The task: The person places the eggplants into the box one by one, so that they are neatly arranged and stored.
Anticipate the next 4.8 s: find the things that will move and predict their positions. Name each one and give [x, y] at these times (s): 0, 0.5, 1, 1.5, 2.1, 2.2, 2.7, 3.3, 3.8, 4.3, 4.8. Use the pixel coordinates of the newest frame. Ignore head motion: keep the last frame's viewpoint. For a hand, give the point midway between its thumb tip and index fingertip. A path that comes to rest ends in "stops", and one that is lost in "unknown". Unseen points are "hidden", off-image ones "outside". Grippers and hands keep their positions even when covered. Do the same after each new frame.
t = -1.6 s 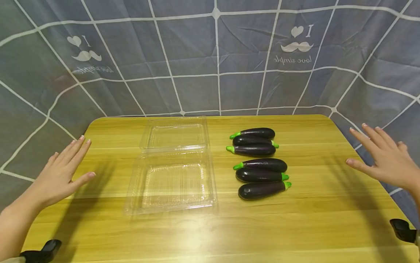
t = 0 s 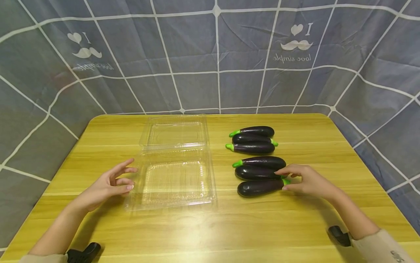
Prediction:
dark purple eggplant with green stem: [261, 188] [261, 188] [260, 187] [260, 187] [259, 186] [259, 186] [254, 177] [240, 167] [223, 162] [210, 157] [198, 153]
right hand: [278, 181] [274, 184] [273, 187] [272, 188] [271, 187] [271, 187] [268, 180] [254, 169] [236, 163] [223, 158] [212, 154]

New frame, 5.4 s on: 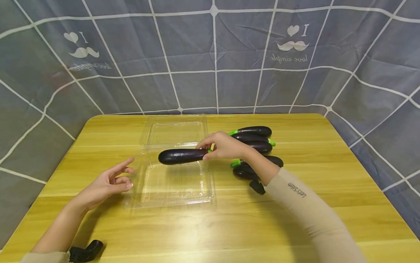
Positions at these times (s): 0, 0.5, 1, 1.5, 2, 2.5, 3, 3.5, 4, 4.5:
dark purple eggplant with green stem: [184, 156] [176, 157] [171, 157] [166, 160] [168, 163] [169, 165] stops
right hand: [198, 156] [190, 157] [184, 156] [177, 158] [177, 162] [178, 165] [179, 166] [178, 163] [184, 159] [208, 157]

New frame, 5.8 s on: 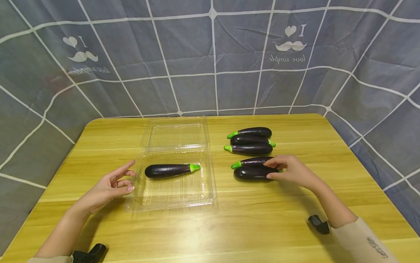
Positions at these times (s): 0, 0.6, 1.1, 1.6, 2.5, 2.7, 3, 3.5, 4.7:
dark purple eggplant with green stem: [257, 174] [257, 174] [258, 174] [257, 174] [255, 176] [254, 176] [252, 175] [248, 169] [230, 163]
right hand: [264, 171] [269, 174] [269, 175] [267, 177] [266, 179] [264, 179] [263, 178] [260, 173] [243, 164]

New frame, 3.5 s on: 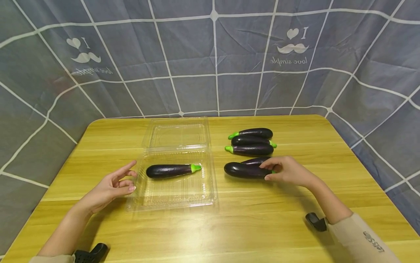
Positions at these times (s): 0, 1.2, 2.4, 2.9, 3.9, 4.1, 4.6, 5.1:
dark purple eggplant with green stem: [249, 171] [231, 164] [206, 167] [195, 170] [170, 180] stops
right hand: [261, 174] [244, 166] [219, 166] [207, 169] [183, 176] [181, 177] stops

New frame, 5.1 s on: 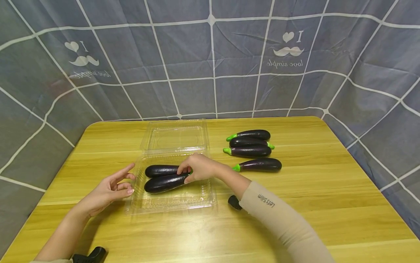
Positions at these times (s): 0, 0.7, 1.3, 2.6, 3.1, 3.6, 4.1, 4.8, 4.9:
right hand: [179, 180] [179, 182] [179, 180] [215, 164] [244, 159] [265, 160] [270, 161] stops

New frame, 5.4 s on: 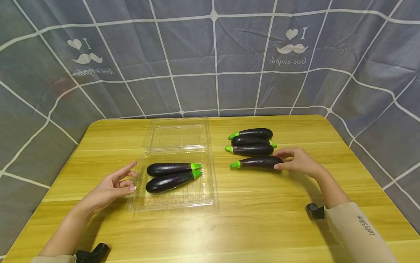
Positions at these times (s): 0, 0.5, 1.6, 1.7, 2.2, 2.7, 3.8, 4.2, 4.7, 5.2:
dark purple eggplant with green stem: [258, 162] [254, 159] [232, 163] [230, 165] [215, 172] [197, 178] [176, 190] [173, 191] [177, 193] [178, 192]
right hand: [272, 162] [269, 159] [250, 161] [247, 163] [232, 167] [214, 174] [187, 185] [185, 187] [185, 187] [188, 180]

